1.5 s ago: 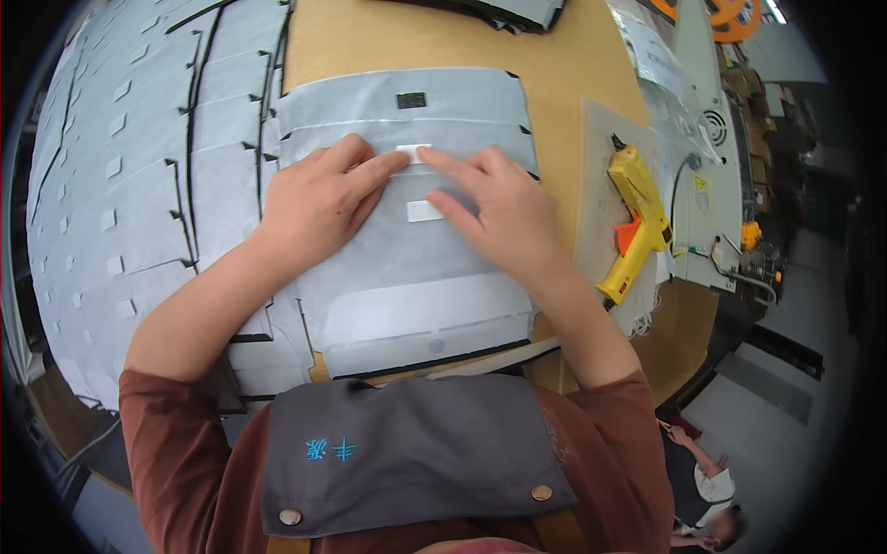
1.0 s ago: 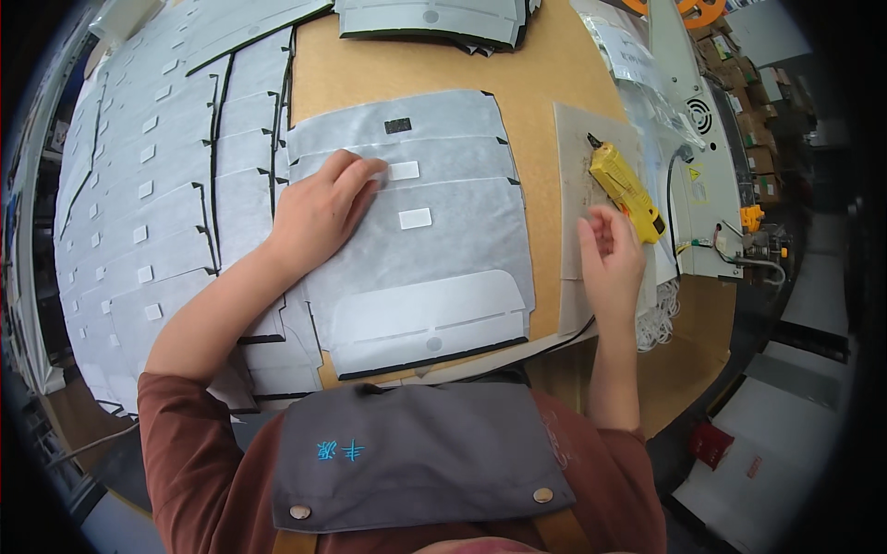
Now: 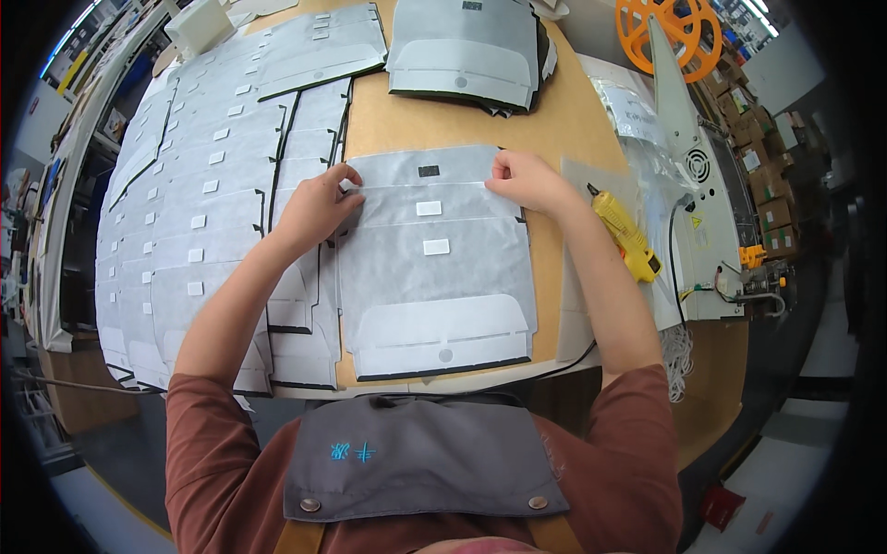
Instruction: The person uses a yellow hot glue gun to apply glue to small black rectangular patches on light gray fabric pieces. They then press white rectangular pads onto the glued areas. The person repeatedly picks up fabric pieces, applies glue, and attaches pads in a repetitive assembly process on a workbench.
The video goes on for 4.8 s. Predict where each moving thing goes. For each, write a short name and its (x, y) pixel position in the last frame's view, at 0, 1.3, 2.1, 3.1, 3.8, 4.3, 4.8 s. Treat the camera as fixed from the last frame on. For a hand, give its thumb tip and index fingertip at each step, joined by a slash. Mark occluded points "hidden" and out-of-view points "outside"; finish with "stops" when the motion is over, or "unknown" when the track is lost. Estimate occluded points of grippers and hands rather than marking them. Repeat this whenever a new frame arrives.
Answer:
yellow hot glue gun: (626, 237) (623, 243) (785, 169) (529, 189) (517, 185) stops
left hand: (358, 198)/(354, 184) (504, 323)/(510, 333) (446, 420)/(426, 411) (378, 259)/(382, 217) (374, 264)/(372, 209) (374, 265)/(372, 211) unknown
right hand: (484, 190)/(502, 186) (595, 287)/(619, 298) (766, 212)/(756, 189) (532, 236)/(523, 198) (522, 228)/(514, 196) (527, 228)/(516, 200) (523, 222)/(515, 197)

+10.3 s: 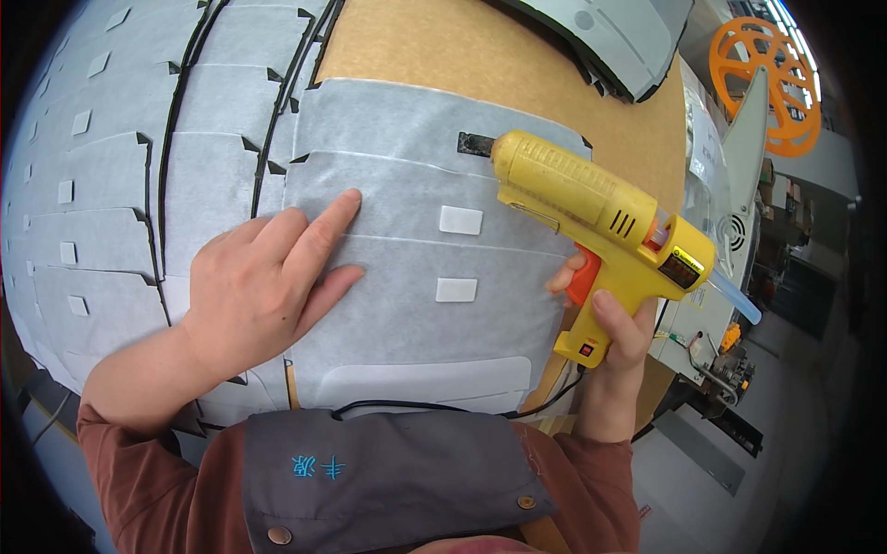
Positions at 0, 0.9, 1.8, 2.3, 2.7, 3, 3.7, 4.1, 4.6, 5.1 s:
yellow hot glue gun: (614, 230) (633, 233) (647, 286) (655, 294) stops
small white rectangular pad: hidden hidden (332, 429) (426, 439) (437, 439) (502, 159) (476, 137) (480, 143) stops
handful of small white pads: hidden hidden (306, 438) (403, 420) (374, 390) hidden hidden hidden hidden hidden
left hand: (336, 273)/(357, 192) (335, 270)/(354, 187) (330, 429)/(383, 320) (403, 431)/(459, 324) (420, 369)/(455, 329) (432, 201)/(417, 204) (424, 153)/(451, 131) (423, 155)/(450, 134) (426, 156)/(459, 139) (426, 157)/(461, 139)
right hand: (600, 297)/(592, 235) (643, 298)/(611, 248) (645, 319)/(631, 329) (437, 415)/(449, 411) (462, 404)/(479, 393) (510, 163)/(523, 170) (483, 130)/(496, 143) (497, 131)/(516, 120) (483, 193)/(489, 149) (484, 192)/(486, 145)

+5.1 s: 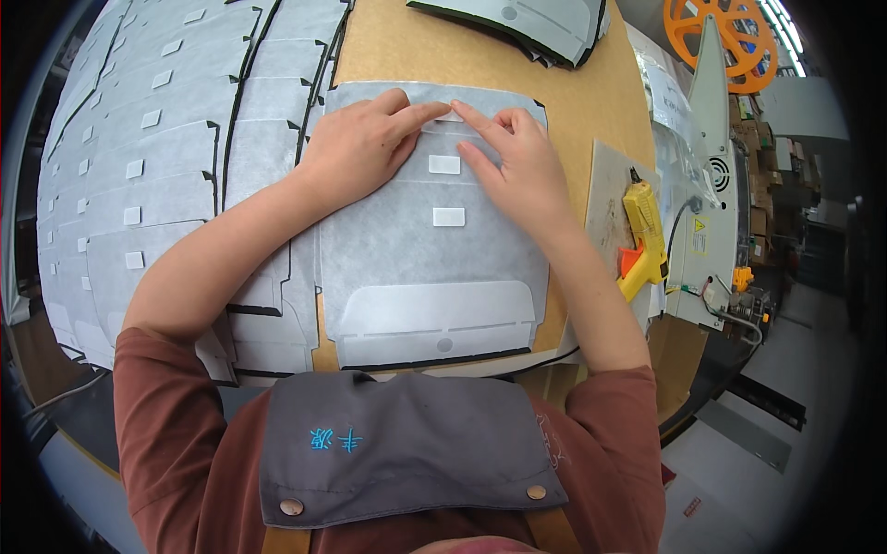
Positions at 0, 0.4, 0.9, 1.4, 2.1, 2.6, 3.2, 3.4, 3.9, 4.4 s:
bunch of overlapping gray fabric pieces with white pads: (438, 226) (438, 226) (438, 226) (438, 226) (438, 226) (438, 226) (446, 237) (372, 215) (96, 106) (86, 134)
small white rectangular pad: (449, 114) (446, 114) (446, 114) (446, 114) (446, 114) hidden hidden hidden (100, 38) (83, 84)
left hand: (415, 130)/(439, 114) (414, 128)/(436, 104) (308, 215)/(326, 194) (305, 258)/(324, 254) (314, 253)/(326, 269) (302, 229)/(301, 203) (372, 270)/(364, 226) (274, 195)/(278, 170) (44, 133)/(43, 131) (43, 166)/(38, 165)
right hand: (464, 151)/(459, 117) (469, 131)/(465, 102) (379, 59)/(379, 20) (358, 165)/(359, 118) (409, 72)/(432, 47) (423, 113)/(443, 89) (507, 129)/(523, 114) (511, 91)/(529, 33) (484, 187)/(487, 155) (493, 189)/(498, 159)

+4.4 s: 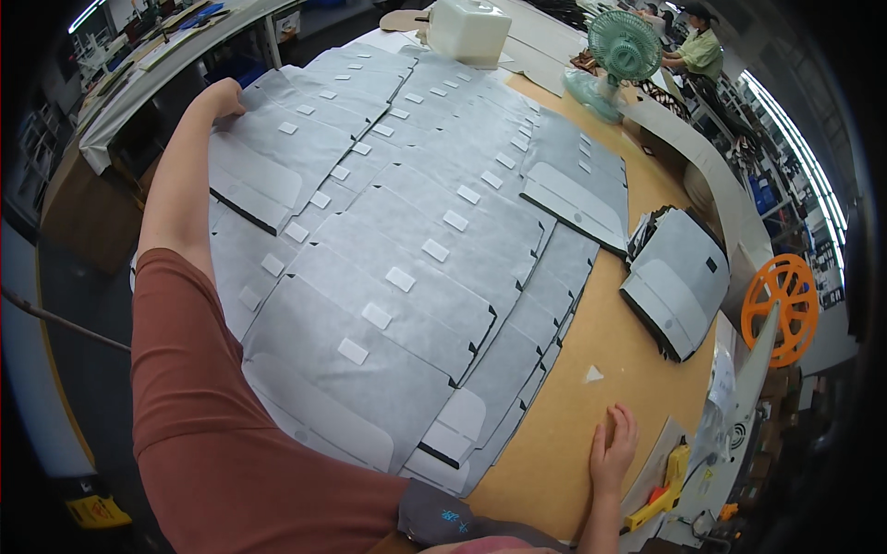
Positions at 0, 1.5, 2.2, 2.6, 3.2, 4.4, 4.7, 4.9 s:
gray fabric piece with black patch: hidden (719, 322) (701, 284) (737, 316) (533, 472) (522, 444) stops
gray fabric piece with black patch: hidden hidden hidden (707, 375) (707, 375) (671, 304) (667, 299) (676, 309)
left hand: (240, 114)/(235, 105) (421, 414)/(429, 422) (450, 433)/(454, 438) (439, 437)/(443, 440) (493, 455)/(498, 424) (501, 428)/(521, 409) stops
right hand: (601, 429)/(613, 412) (590, 455)/(607, 430) (690, 295)/(699, 283) (768, 326)/(774, 314) (571, 439)/(572, 427) (666, 325)/(664, 335) (664, 324)/(664, 334) (678, 325)/(680, 329)

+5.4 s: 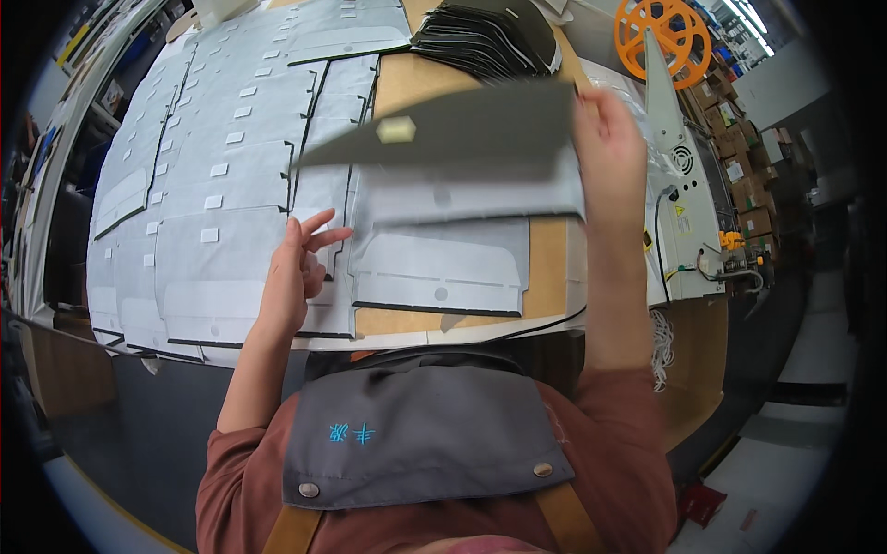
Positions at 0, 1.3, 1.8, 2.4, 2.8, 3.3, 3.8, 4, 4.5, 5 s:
gray fabric piece with black patch: (446, 160) (446, 160) (446, 160) (446, 160) (456, 153) (447, 160) (454, 140) (459, 140) stops
gray fabric piece with black patch: (441, 266) (441, 266) (441, 266) (441, 266) (466, 179) (455, 190) (456, 172) (459, 172) (469, 171) (469, 171)
gray fabric piece with black patch: (464, 152) (435, 285) (435, 276) (438, 279) (457, 261) (443, 276) (457, 252) stops
left hand: (294, 216)/(334, 217) (352, 274)/(356, 269) (344, 285)/(348, 277) (364, 192)/(364, 174) (407, 146)/(394, 130) (388, 171)/(367, 147) (389, 168)/(376, 121) (385, 158)/(383, 117) (380, 147)/(380, 127) (474, 176)/(525, 194)
right hand: (559, 100)/(550, 95) (523, 287)/(500, 272) (508, 253)/(521, 258) (525, 181)/(539, 168) (506, 162)/(520, 148) (516, 206)/(526, 152) (518, 189)/(520, 151) (501, 178)/(519, 142) (496, 178)/(515, 145) (483, 279)/(534, 211)

